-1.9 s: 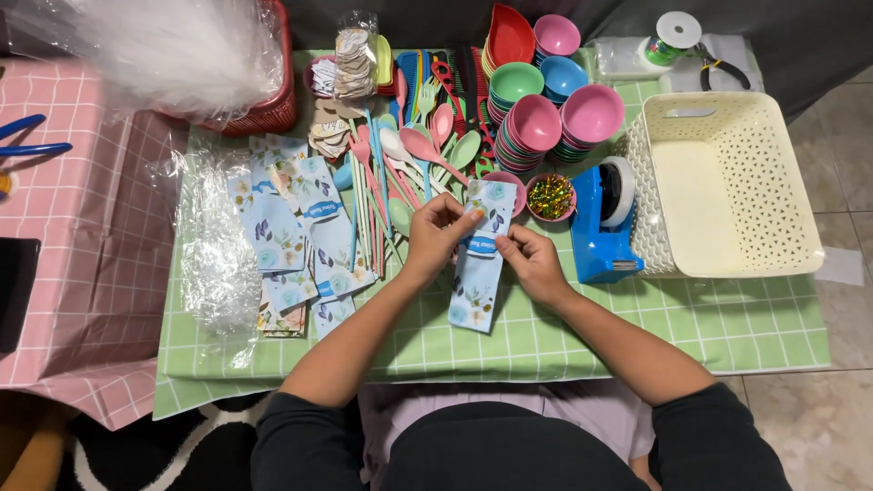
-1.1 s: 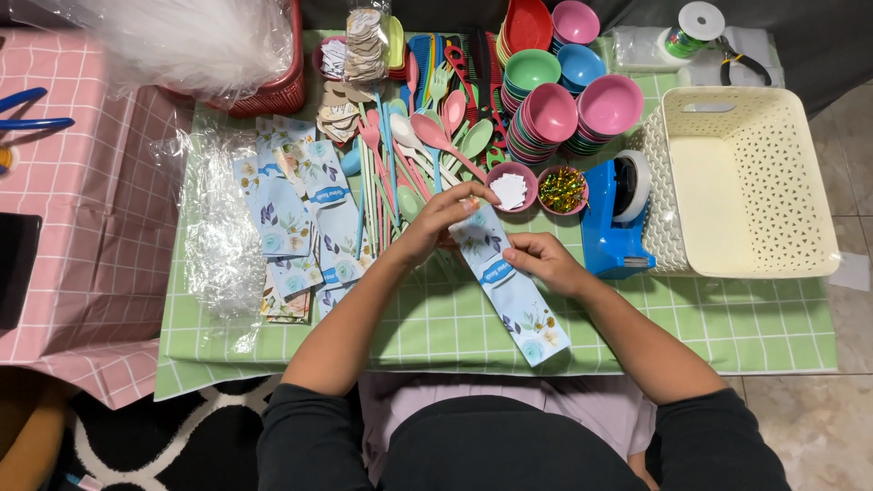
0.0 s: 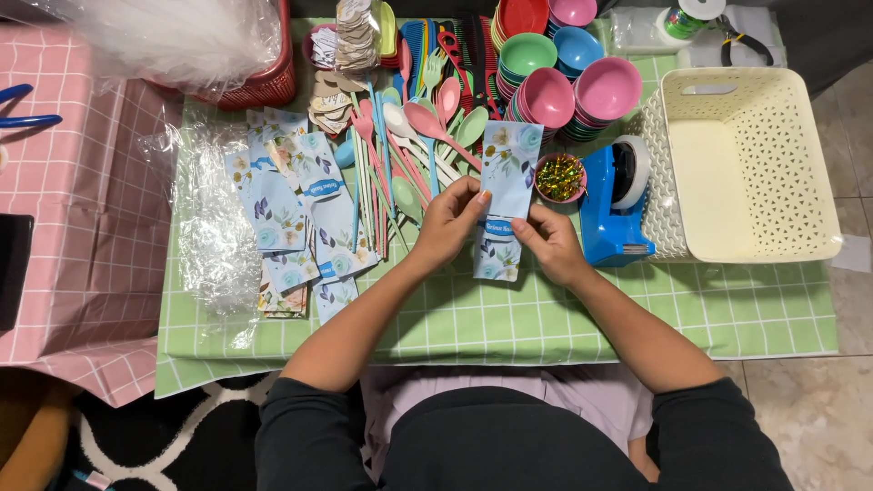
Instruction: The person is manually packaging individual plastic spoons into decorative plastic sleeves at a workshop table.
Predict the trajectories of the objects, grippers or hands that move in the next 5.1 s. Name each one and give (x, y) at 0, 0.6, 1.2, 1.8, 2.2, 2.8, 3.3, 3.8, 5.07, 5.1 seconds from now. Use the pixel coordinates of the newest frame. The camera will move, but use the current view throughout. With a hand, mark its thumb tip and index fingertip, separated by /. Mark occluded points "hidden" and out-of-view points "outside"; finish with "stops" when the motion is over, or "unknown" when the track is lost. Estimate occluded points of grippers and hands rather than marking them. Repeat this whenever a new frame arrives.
blue floral paper card: (505, 202) (511, 210) (516, 238) (504, 240) (509, 216) (521, 186) (519, 190) (529, 183) (518, 158) (517, 158)
left hand: (485, 194)/(491, 202) (497, 205)/(492, 208) (503, 212)/(500, 221) (493, 199)/(493, 197) (492, 200)/(489, 195) (510, 226)/(502, 205) (504, 222)/(493, 225) (510, 218)/(501, 215) (504, 220)/(494, 216) (505, 221)/(494, 217)
right hand: (510, 217)/(504, 225) (522, 210)/(516, 222) (535, 201)/(536, 222) (513, 209)/(522, 235) (517, 207)/(521, 225) (517, 205)/(519, 206) (514, 209)/(517, 212) (525, 203)/(525, 206) (514, 217)/(512, 216) (512, 217)/(512, 216)

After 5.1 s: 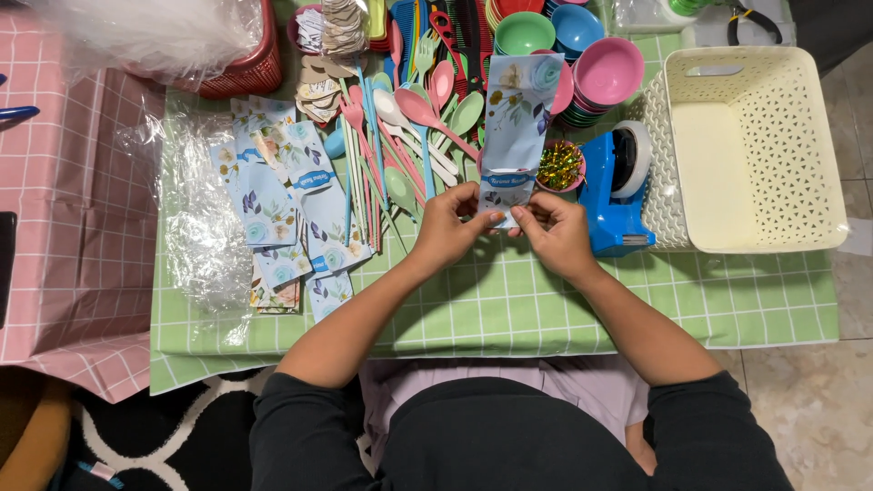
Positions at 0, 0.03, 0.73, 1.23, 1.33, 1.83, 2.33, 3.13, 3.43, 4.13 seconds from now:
blue floral paper card: (514, 147) (514, 147) (515, 174) (520, 174) (522, 172) (531, 161) (515, 126) (500, 177) (530, 131) (503, 140)
clear plastic sleeve: hidden hidden (180, 191) (150, 176) (188, 182) (375, 121) (438, 172) (460, 239) (447, 227) (496, 242)
left hand: (501, 212)/(491, 207) (501, 212)/(490, 208) (221, 225)/(156, 227) (205, 239)/(196, 228) (240, 248)/(236, 234) (417, 142)/(375, 87) (426, 143)/(409, 99) (436, 228)/(434, 185) (454, 171)/(441, 148) (461, 170)/(466, 156)
right hand: (511, 208)/(509, 207) (509, 208)/(509, 207) (509, 210)/(512, 201) (513, 208)/(517, 203) (514, 210)/(518, 195) (523, 201)/(513, 180) (506, 167)/(504, 172) (528, 210)/(536, 217) (555, 177)/(517, 164) (495, 186)/(494, 181)

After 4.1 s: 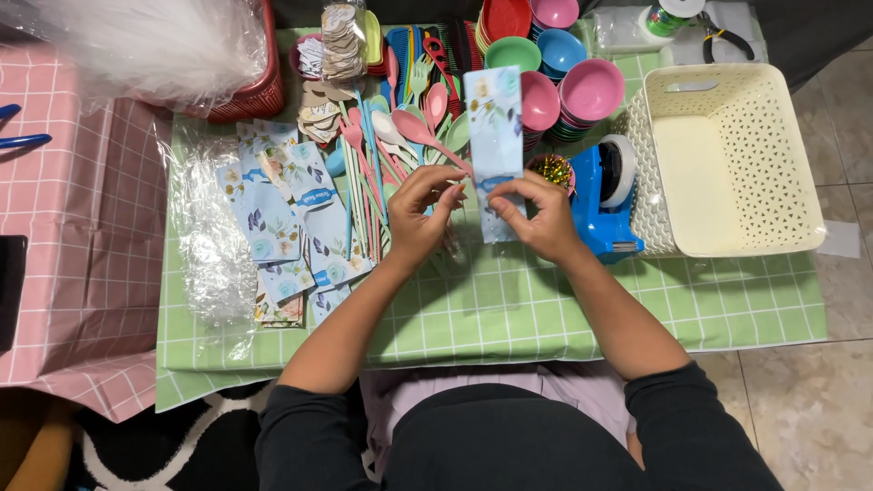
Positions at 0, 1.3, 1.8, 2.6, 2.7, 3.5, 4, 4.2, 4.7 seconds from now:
blue floral paper card: (496, 155) (630, 149) (609, 150) (584, 132) (579, 129) (532, 135) (540, 142) (533, 148) (507, 161)
clear plastic sleeve: (494, 252) (469, 238) (468, 239) (467, 243) (467, 243) (466, 245) (466, 245) (466, 248) (469, 254)
left hand: (458, 185)/(462, 172) (487, 209)/(468, 170) stops
right hand: (491, 198)/(489, 194) (562, 169)/(576, 158) (547, 173)/(559, 158) (534, 177)/(542, 163) (533, 176)/(539, 165) (530, 172)/(519, 176) (537, 161)/(532, 165) (526, 165)/(524, 171) (523, 174)/(522, 201)

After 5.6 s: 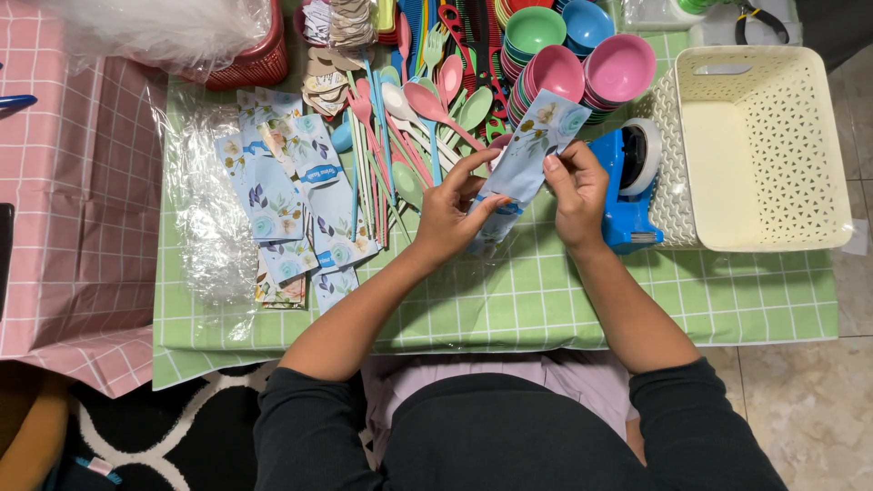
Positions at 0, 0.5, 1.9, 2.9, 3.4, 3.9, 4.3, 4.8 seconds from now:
blue floral paper card: (522, 170) (507, 192) (481, 196) (497, 186) stops
clear plastic sleeve: (484, 243) (487, 239) (477, 222) (492, 207) stops
left hand: (507, 194)/(496, 149) (503, 192)/(494, 149) (482, 176)/(459, 148) (455, 160)/(464, 164) (443, 157)/(454, 164) (438, 155)/(449, 164) (436, 168)/(445, 177) (439, 188)/(434, 198)
right hand: (548, 158)/(544, 169) (540, 158)/(570, 111) (503, 180)/(507, 174) (516, 167)/(520, 176) stops

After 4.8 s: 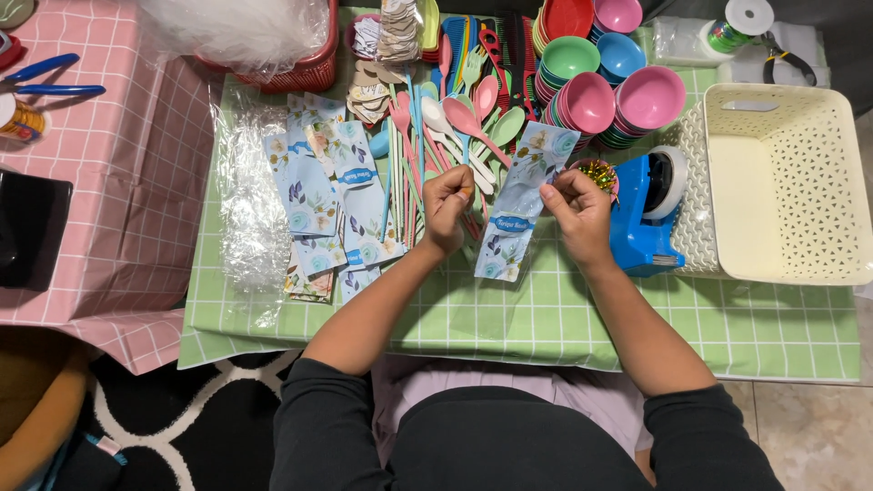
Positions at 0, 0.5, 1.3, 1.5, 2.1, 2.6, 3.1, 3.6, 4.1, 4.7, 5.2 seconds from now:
blue floral paper card: (522, 202) (522, 203) (505, 174) (474, 145) (448, 155) (374, 131) (368, 128) (366, 128) (392, 134) (466, 165) (459, 175)
clear plastic sleeve: (516, 225) (516, 225) (506, 201) (478, 173) (455, 180) (389, 161) (377, 154) (373, 151) (398, 159) (466, 189) (459, 196)
pink plastic spoon: (475, 130) (475, 130) (475, 130) (475, 130) (475, 130) (475, 130) (475, 130) (462, 130) (475, 110) (590, 21) (520, 51)
left hand: (470, 196)/(464, 206) (469, 195)/(463, 204) (486, 168)/(487, 182) (458, 139)/(464, 153) (427, 155)/(439, 149) (351, 131)/(364, 125) (351, 119)/(361, 118) (350, 119)/(360, 113) (375, 124)/(367, 148) (455, 155)/(452, 172) (444, 169)/(441, 184)
right hand: (541, 184)/(546, 194) (541, 185)/(545, 194) (561, 176)/(555, 166) (591, 167)/(576, 172) (541, 184)/(539, 184) (540, 184)/(534, 184) (476, 252)/(469, 258) (467, 133)/(464, 104) (471, 85)/(471, 87) outside (544, 10)/(539, 21)

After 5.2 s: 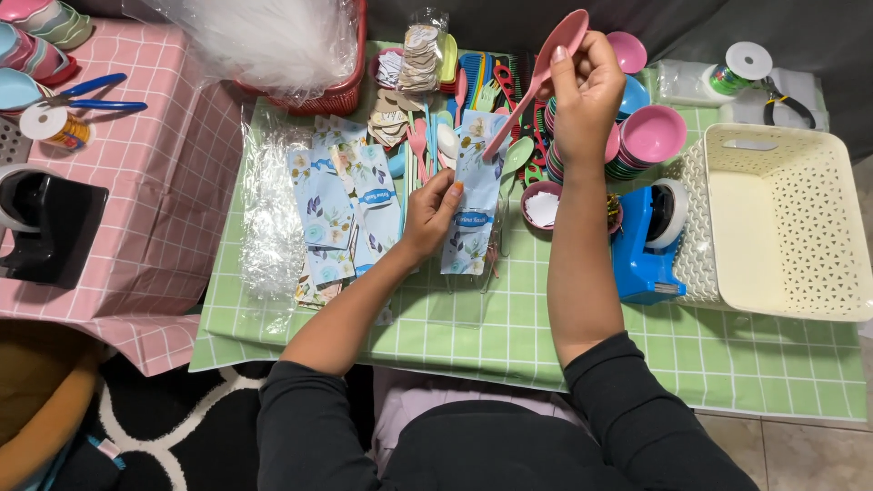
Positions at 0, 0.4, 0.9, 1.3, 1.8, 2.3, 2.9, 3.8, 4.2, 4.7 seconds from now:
blue floral paper card: (475, 194) (466, 185) (462, 183) (473, 160) (485, 144) (485, 142) (481, 138) (405, 113) (390, 110) (414, 118)
clear plastic sleeve: (473, 213) (466, 206) (462, 203) (468, 180) (476, 162) (476, 162) (476, 157) (408, 134) (394, 132) (415, 140)
pink plastic spoon: (537, 82) (493, 113) (482, 124) (500, 106) (507, 117) (496, 127) (491, 135) (415, 114) (401, 111) (422, 121)
left hand: (460, 187)/(457, 201) (451, 179)/(460, 184) (448, 176)/(450, 189) (457, 189)/(458, 153) (467, 191)/(471, 166) (466, 191)/(469, 165) (462, 180)/(466, 157) (395, 160)/(390, 133) (381, 158)/(376, 134) (407, 163)/(400, 141)
right hand: (559, 47)/(554, 57) (502, 73)/(501, 78) (486, 88)/(487, 80) (512, 73)/(511, 58) (545, 43)/(530, 45) (528, 56)/(526, 57) (511, 67)/(511, 66) (479, 136)/(474, 126) (490, 128)/(482, 115) (490, 134)/(490, 93)

